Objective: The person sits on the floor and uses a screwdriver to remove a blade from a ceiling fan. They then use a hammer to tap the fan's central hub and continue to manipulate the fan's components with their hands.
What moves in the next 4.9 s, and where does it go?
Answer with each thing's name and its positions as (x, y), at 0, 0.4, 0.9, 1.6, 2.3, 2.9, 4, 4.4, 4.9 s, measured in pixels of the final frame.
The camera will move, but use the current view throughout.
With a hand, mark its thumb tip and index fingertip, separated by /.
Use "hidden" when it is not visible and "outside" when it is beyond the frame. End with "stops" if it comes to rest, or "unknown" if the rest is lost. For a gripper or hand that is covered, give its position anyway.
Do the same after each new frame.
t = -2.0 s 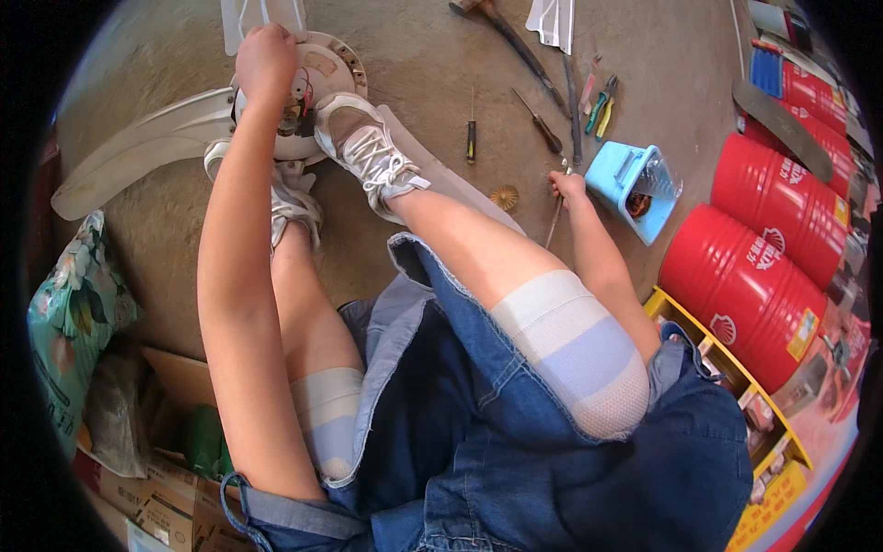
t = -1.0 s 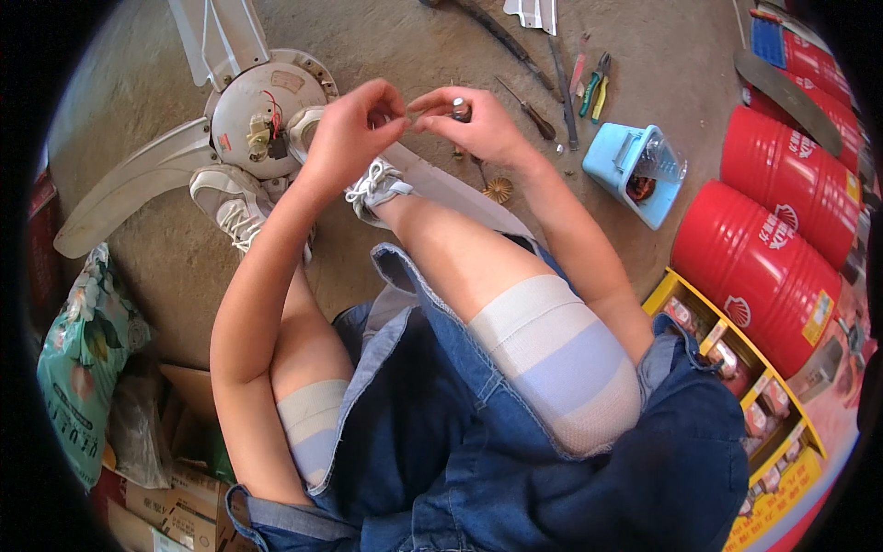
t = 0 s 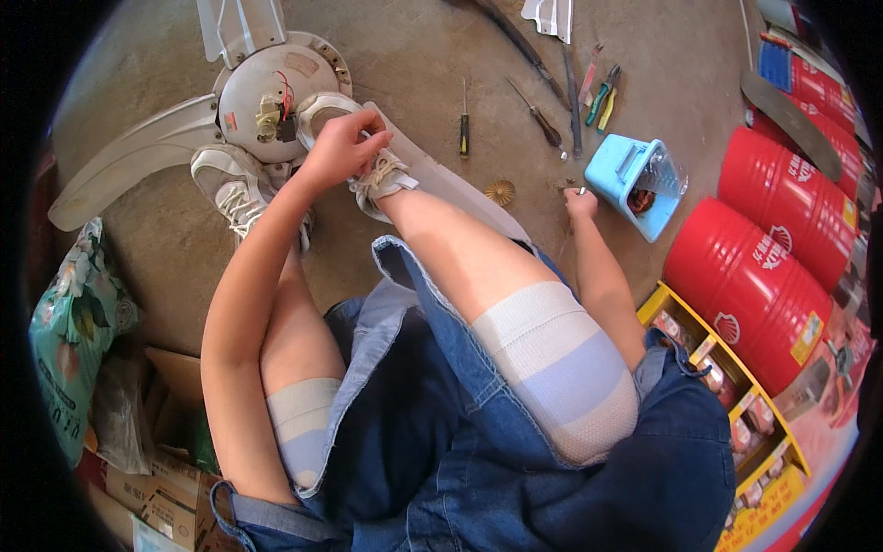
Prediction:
long screwdriver with dark handle and metal cap: (574, 213) (555, 216) (548, 210) (556, 197) (480, 22) (211, 51) (192, 70) (186, 72) (207, 56)
left hand: (389, 135)/(379, 141) (389, 133)/(379, 139) (389, 134)/(378, 139) (390, 133)/(379, 138) (398, 123)/(383, 136) (406, 121)/(395, 124) stops
right hand: (566, 191)/(569, 193) (546, 181)/(549, 192) (545, 174)/(547, 181) (563, 159)/(563, 165) outside/(435, 2) outside/(203, 17) (165, 17)/(190, 39) (154, 23)/(182, 41) (182, 57)/(219, 32)

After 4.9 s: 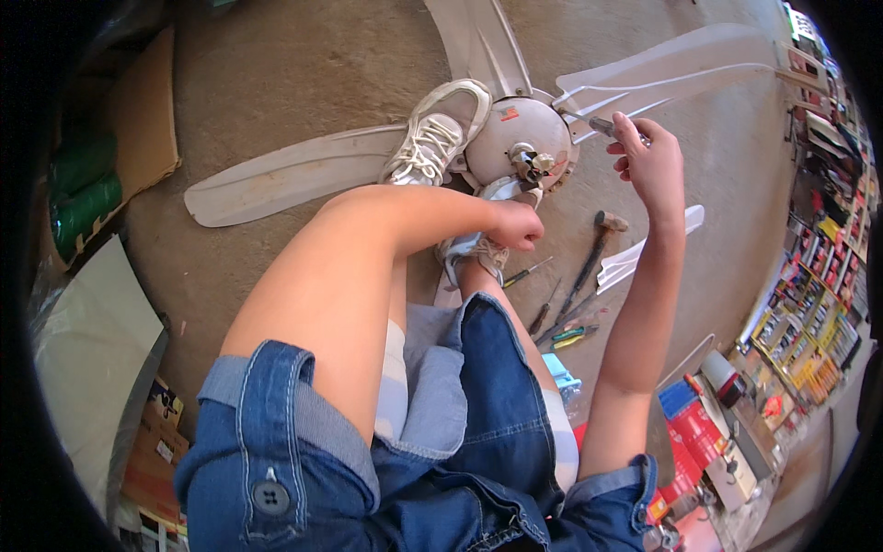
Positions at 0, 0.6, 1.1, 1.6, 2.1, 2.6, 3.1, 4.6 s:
long screwdriver with dark handle and metal cap: (604, 127) (591, 121) (598, 112) (608, 118) (611, 116) (595, 136) (558, 103) (606, 137)
left hand: (529, 250)/(522, 241) (499, 206)/(496, 196) (510, 186)/(499, 177) (509, 185)/(498, 178) (507, 181)/(496, 175) (516, 150)/(503, 146) (516, 130)/(507, 124) (599, 149)/(611, 135)
right hand: (617, 116)/(616, 130) (616, 139)/(603, 129) (641, 62)/(626, 79) (686, 109)/(664, 128) (693, 122)/(660, 125) (669, 168)/(634, 161) (572, 96)/(565, 118) (611, 168)/(619, 148)

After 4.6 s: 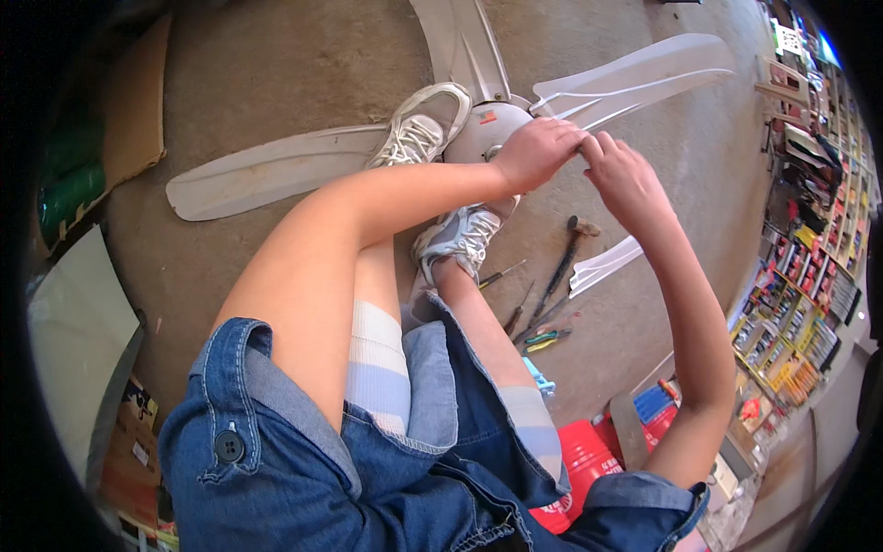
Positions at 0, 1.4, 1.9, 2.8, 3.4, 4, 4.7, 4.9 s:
long screwdriver with dark handle and metal cap: (582, 141) (578, 126) (581, 133) (582, 129) (579, 134) (579, 134) (568, 129) (578, 128)
left hand: (575, 153)/(587, 140) (496, 119)/(488, 110) stops
right hand: (586, 171)/(595, 151) (585, 137)/(584, 137) (576, 131)/(588, 124) (592, 132)/(597, 138) (588, 146)/(590, 145) (597, 145)/(597, 144) (598, 145)/(596, 138) (595, 128)/(595, 124)

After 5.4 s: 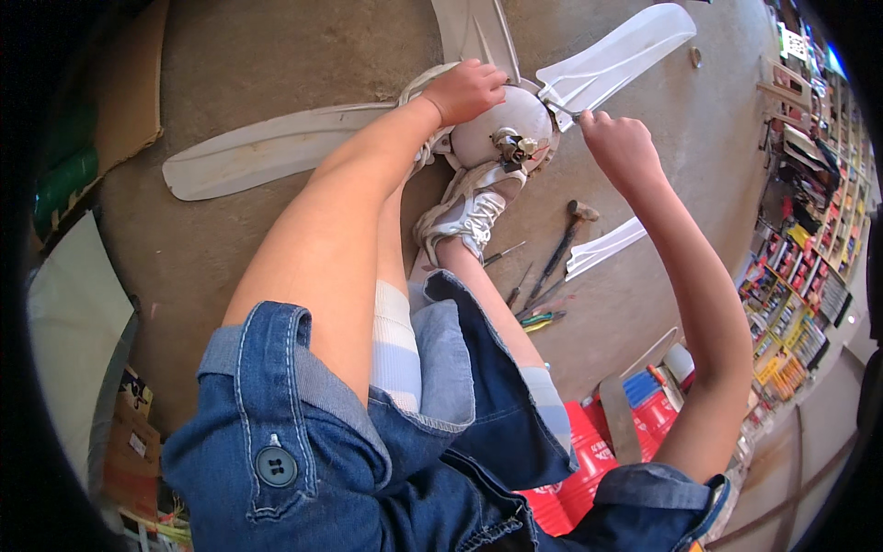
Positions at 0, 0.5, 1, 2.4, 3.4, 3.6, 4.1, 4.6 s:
long screwdriver with dark handle and metal cap: (579, 116) (582, 112) (595, 119) (591, 130) (579, 131) (567, 125) (580, 143) (580, 142)
white fan blade: (618, 58) (618, 58) (618, 58) (660, 64) (654, 52) stops
left hand: (500, 103)/(494, 95) (502, 104)/(494, 96) (503, 103)/(499, 94) (563, 73)/(558, 66) stops
right hand: (603, 131)/(604, 128) (603, 124)/(602, 119) (607, 129)/(605, 132) (599, 129)/(618, 141) (587, 143)/(598, 152) (580, 148)/(581, 148) (584, 154)/(591, 165) (587, 151)/(579, 152)

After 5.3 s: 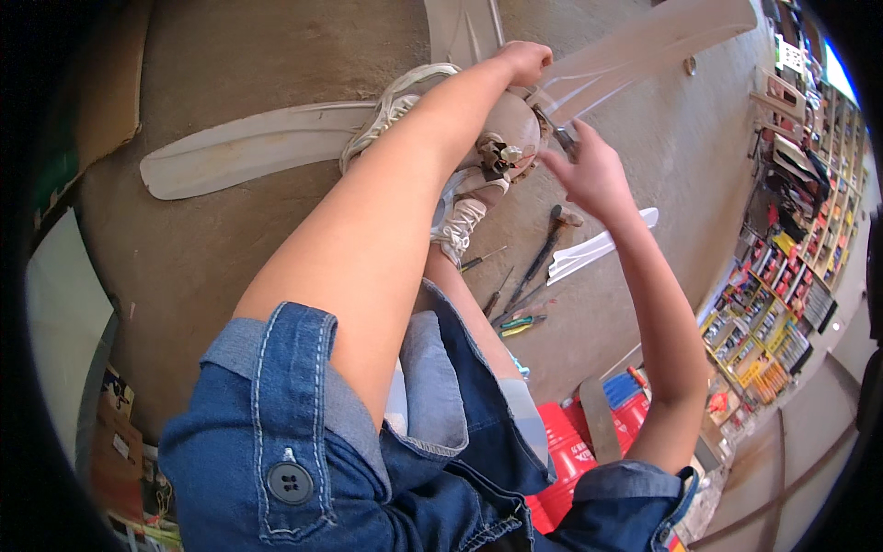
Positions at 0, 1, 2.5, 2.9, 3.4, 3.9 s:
long screwdriver with dark handle and metal cap: (563, 138) (557, 136) (572, 126) (582, 119) (581, 131) (587, 141)
white fan blade: (646, 51) (634, 53) (584, 45) (582, 38) (592, 56) (599, 46)
left hand: (536, 72)/(544, 65) (534, 72)/(543, 65) (554, 1)/outside (540, 60)/(533, 50) (583, 43)/(575, 35) (586, 45)/(588, 36)
right hand: (560, 148)/(569, 147) (571, 163)/(571, 145) (587, 140)/(589, 133) (591, 121)/(591, 135) (580, 138)/(588, 147) (597, 158)/(595, 159)

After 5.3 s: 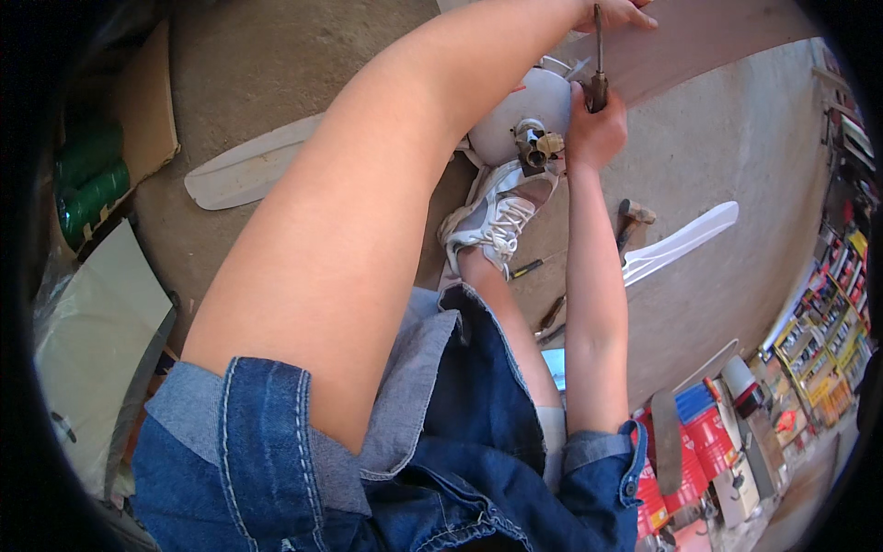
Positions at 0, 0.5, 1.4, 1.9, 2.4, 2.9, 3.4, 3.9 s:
long screwdriver with dark handle and metal cap: (599, 83) (626, 80) (541, 343) (522, 357) (577, 305) (602, 282) (587, 301) (577, 290)
white fan blade: (697, 39) (696, 38) (616, 199) (612, 208) (605, 213) (608, 215) (613, 211) (615, 211)
left hand: (656, 29)/(668, 24) (687, 12)/(698, 12) (673, 128)/(680, 128) (668, 128)/(675, 124) (636, 167)/(645, 164) (618, 189)/(621, 189) (619, 192)/(623, 190) (623, 189)/(629, 185)
right hand: (576, 87)/(595, 92) (610, 83)/(624, 89) (537, 331)/(535, 333) (507, 351)/(507, 352) (570, 295)/(564, 288) (581, 279)/(575, 275) (577, 289)/(563, 287) (563, 265)/(557, 274)

